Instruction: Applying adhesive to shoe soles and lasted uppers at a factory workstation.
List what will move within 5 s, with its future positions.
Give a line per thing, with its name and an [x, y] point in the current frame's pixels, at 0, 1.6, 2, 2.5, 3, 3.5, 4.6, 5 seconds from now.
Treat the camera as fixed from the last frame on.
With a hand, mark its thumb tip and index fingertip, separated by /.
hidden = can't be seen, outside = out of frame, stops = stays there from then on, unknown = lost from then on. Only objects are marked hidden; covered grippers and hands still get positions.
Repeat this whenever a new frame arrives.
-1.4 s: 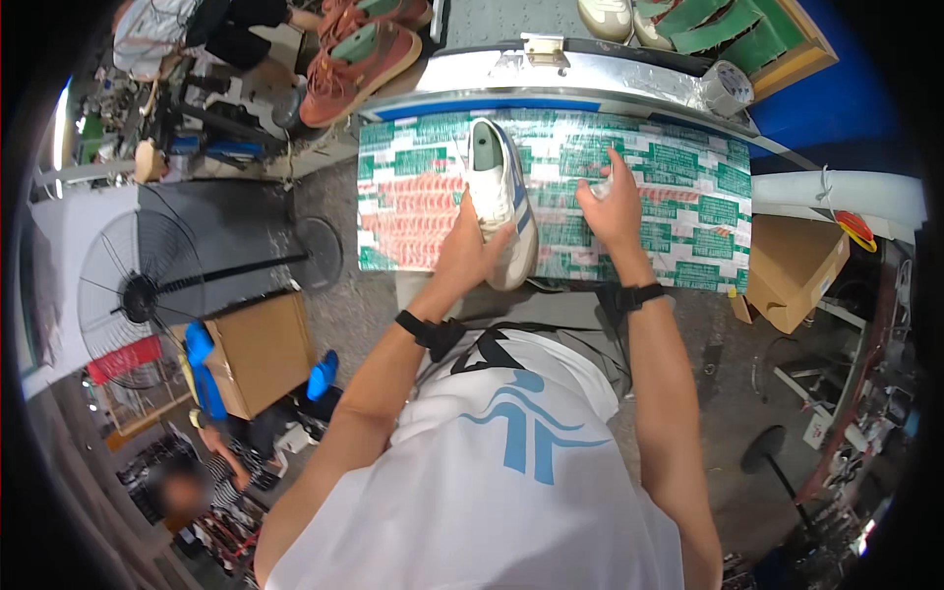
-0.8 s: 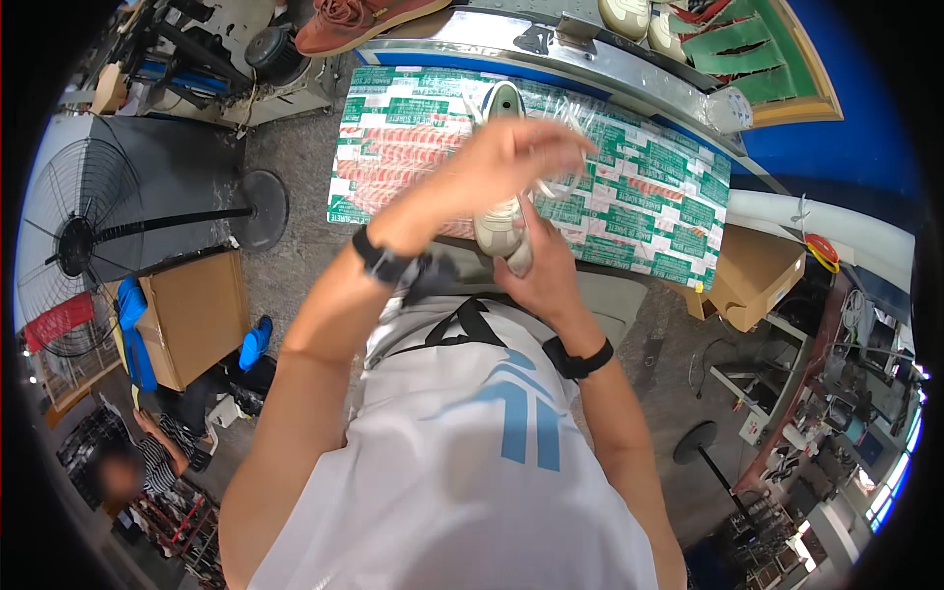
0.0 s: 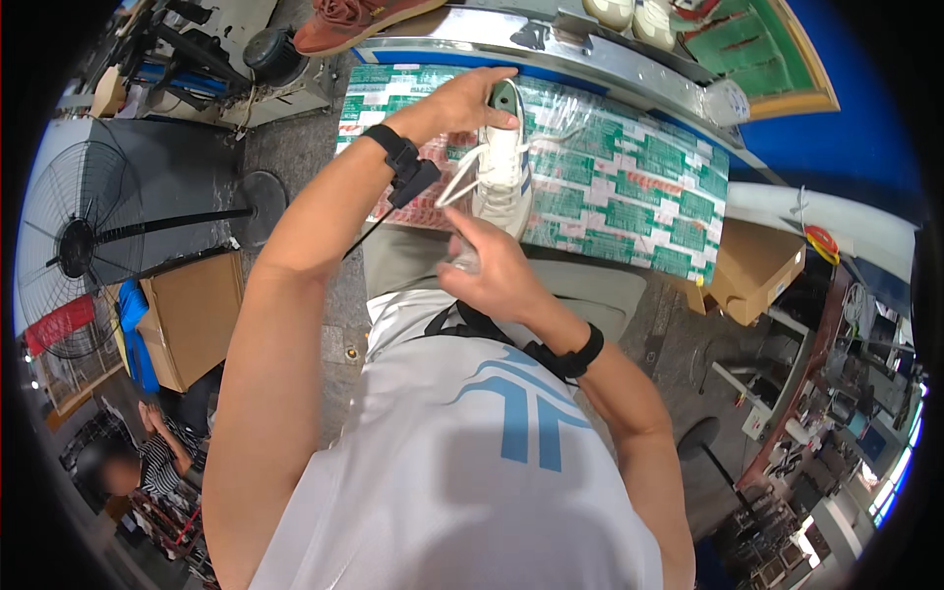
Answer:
white sneaker with blue stripes: [503, 165] [506, 171] [501, 170] [500, 172] [496, 175] [493, 175] [455, 159] outside
white-handled lace hook tool: [465, 260] [442, 273] [497, 236] [506, 214] [525, 234] [529, 311] [585, 203] [592, 164]
left hand: [517, 128]/[512, 72] [527, 112]/[509, 70] [533, 113]/[513, 70] [528, 113]/[511, 70] [524, 108]/[510, 67] [523, 110]/[513, 70] [451, 147]/[439, 129] outside
right hand: [442, 267]/[450, 207] [438, 275]/[441, 225] [485, 236]/[502, 171] [482, 228]/[498, 181] [504, 235]/[523, 177] [506, 317]/[525, 257] [569, 201]/[606, 167] [585, 157]/[621, 126]

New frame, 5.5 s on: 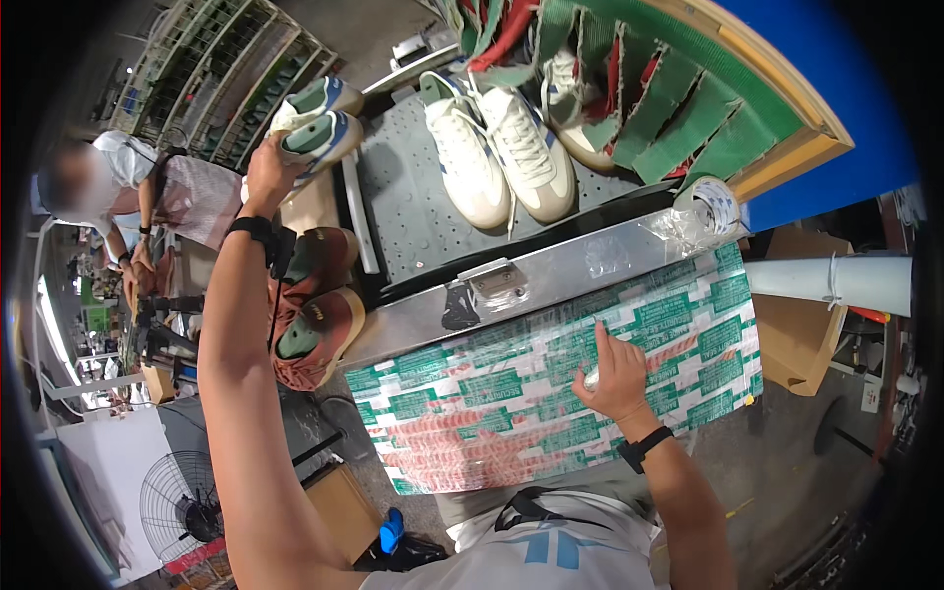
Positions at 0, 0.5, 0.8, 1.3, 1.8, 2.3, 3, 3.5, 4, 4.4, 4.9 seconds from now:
white sneaker with blue stripes: [465, 155] [460, 157] [442, 157] [431, 410] [504, 459] [493, 472] [497, 453] [505, 457] [504, 458] [506, 448] [511, 446]
white-handled lace hook tool: [592, 378] [584, 377] [580, 378] [580, 361] [603, 437] [522, 483] [480, 507] [520, 535] [531, 495] [562, 515] [538, 497]
left hand: [301, 165]/[288, 134] [473, 117]/[439, 113] [432, 129]/[428, 135] [428, 397]/[399, 367] [513, 421]/[504, 406] [405, 398]/[412, 387] [502, 393]/[494, 337] [512, 401]/[507, 343] [531, 393]/[498, 332] [520, 381]/[493, 335] [528, 377]/[501, 327]
right hand: [587, 372]/[602, 324] [578, 368]/[592, 321] [574, 369]/[589, 322] [573, 356]/[590, 308] [582, 444]/[610, 395] [514, 481]/[503, 441] [467, 514]/[466, 479] [510, 546]/[496, 509] [520, 494]/[518, 458] [553, 515]/[544, 477] [526, 497]/[517, 457]

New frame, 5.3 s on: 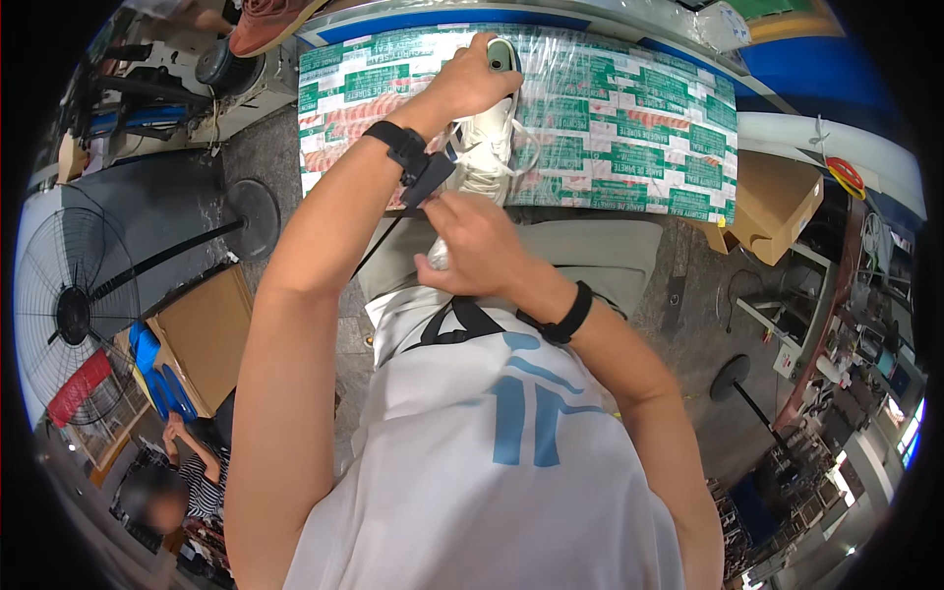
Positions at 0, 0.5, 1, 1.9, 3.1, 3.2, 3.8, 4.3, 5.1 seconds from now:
white sneaker with blue stripes: [487, 136] [487, 143] [483, 141] [478, 144] [435, 93] [444, 40] outside outside outside
white sneaker with blue stripes: outside outside outside outside outside outside outside outside [481, 110]
white-handled lace hook tool: [438, 254] [499, 226] [500, 214] [531, 263] [534, 151] [556, 139] [567, 149] [567, 148] [617, 130]
left hand: [518, 80]/[487, 37] [524, 83]/[493, 40] [523, 82]/[492, 40] [517, 81]/[496, 47] [436, 84]/[419, 70] [444, 39]/[421, 12] outside outside [495, 138]/[448, 111]
right hand: [426, 258]/[423, 190] [484, 228]/[488, 153] [477, 218]/[489, 144] [507, 267]/[529, 183] [515, 152]/[534, 106] [539, 138]/[559, 96] [560, 141]/[572, 115] [560, 141]/[572, 116] [595, 123]/[636, 91]

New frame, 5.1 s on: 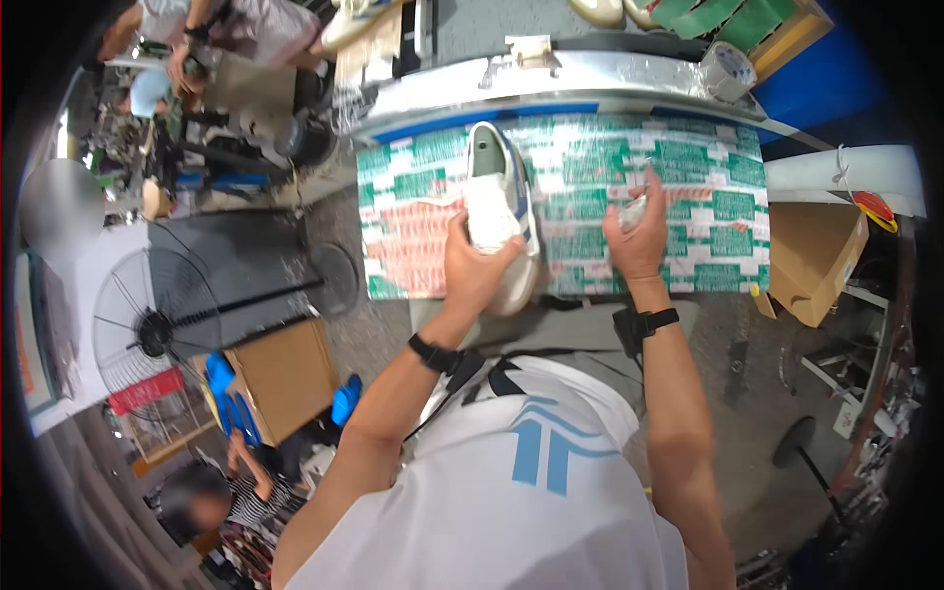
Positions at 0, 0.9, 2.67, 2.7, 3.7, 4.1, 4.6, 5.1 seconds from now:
white sneaker with blue stripes: [499, 214] [509, 212] [514, 236] [514, 234] [496, 232] [457, 199] [376, 25] [347, 49]
white sneaker with blue stripes: [597, 10] [597, 10] [597, 10] [597, 10] [597, 10] [597, 10] [597, 10] outside
white-handled lace hook tool: [631, 214] [481, 277] [521, 337] [522, 330] [541, 283] [531, 267] [600, 242] [589, 249]
left hand: [515, 238]/[476, 213] [525, 178]/[519, 139] [535, 171]/[513, 143] [536, 172]/[514, 143] [484, 171]/[476, 161] [450, 197]/[431, 172] [371, 43]/[354, 13] [532, 5]/outside
right hand: [610, 209]/[646, 170] [457, 283]/[474, 244] [490, 336]/[497, 270] [497, 334]/[503, 266] [518, 288]/[530, 260] [515, 269]/[525, 220] [593, 232]/[607, 201] [582, 243]/[592, 218]

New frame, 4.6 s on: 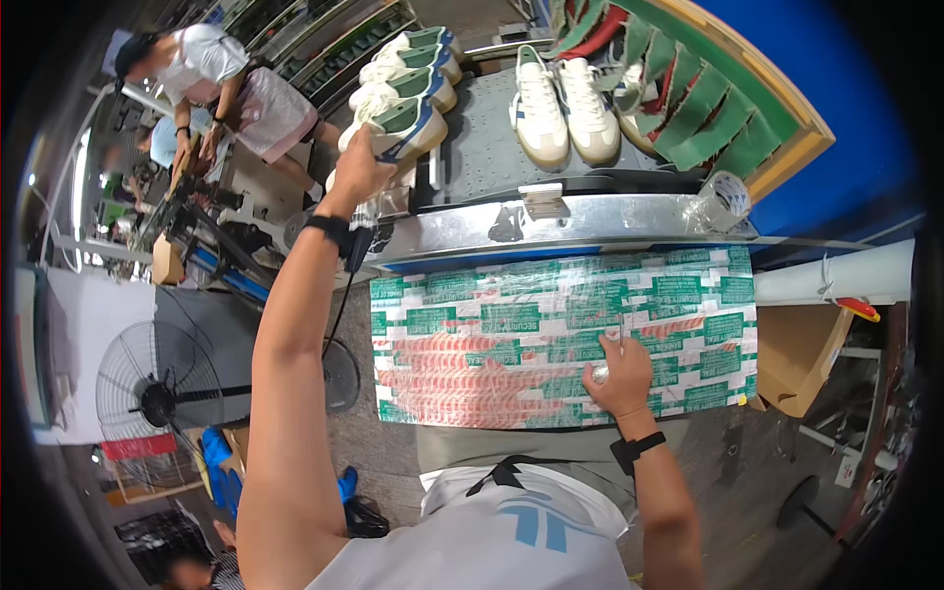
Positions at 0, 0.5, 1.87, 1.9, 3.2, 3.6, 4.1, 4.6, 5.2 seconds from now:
white sneaker with blue stripes: [395, 140] [375, 165] stops
white sneaker with blue stripes: [538, 111] [522, 114] [515, 369] [515, 369] [521, 374] [517, 372] [520, 372] stops
white-handled lace hook tool: [599, 373] [588, 381] [591, 397] [590, 401] [529, 439] [584, 507] [525, 451] [516, 458] [482, 451]
left hand: [390, 166]/[375, 129] [542, 128]/[523, 108] [497, 366]/[497, 367] [492, 362]/[494, 364] [555, 336]/[539, 285] [540, 324]/[531, 285] [549, 326]/[534, 285] stops
right hand: [593, 364]/[606, 335] [582, 375]/[592, 352] [569, 400]/[604, 352] [566, 407]/[601, 358] [510, 437]/[534, 385] [564, 515]/[578, 456] [513, 447]/[521, 395] [504, 454]/[514, 400] [469, 457]/[478, 405]

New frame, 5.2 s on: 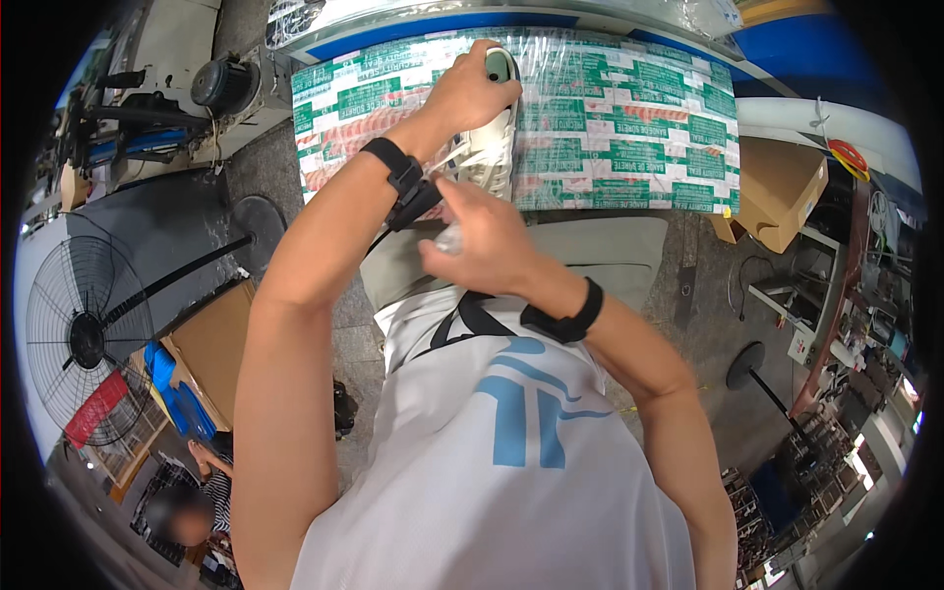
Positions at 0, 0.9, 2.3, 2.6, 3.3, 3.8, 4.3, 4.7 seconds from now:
white sneaker with blue stripes: [485, 140] [476, 150] [332, 3] outside outside stops
white sneaker with blue stripes: hidden outside outside outside outside outside [466, 143] [469, 135]
white-handled lace hook tool: [448, 239] [510, 209] [567, 189] [563, 185] [554, 193] [554, 194] [585, 175] [473, 217]
left hand: [520, 84]/[495, 45] [498, 87]/[478, 47] [338, 18]/outside outside outside outside [486, 154]/[433, 103] [429, 86]/[414, 51]
right hand: [433, 249]/[438, 179] [491, 213]/[513, 146] [558, 182]/[572, 149] [557, 176]/[572, 145] [549, 185]/[558, 164] [548, 186]/[558, 167] [562, 174]/[600, 130] [461, 216]/[465, 137]

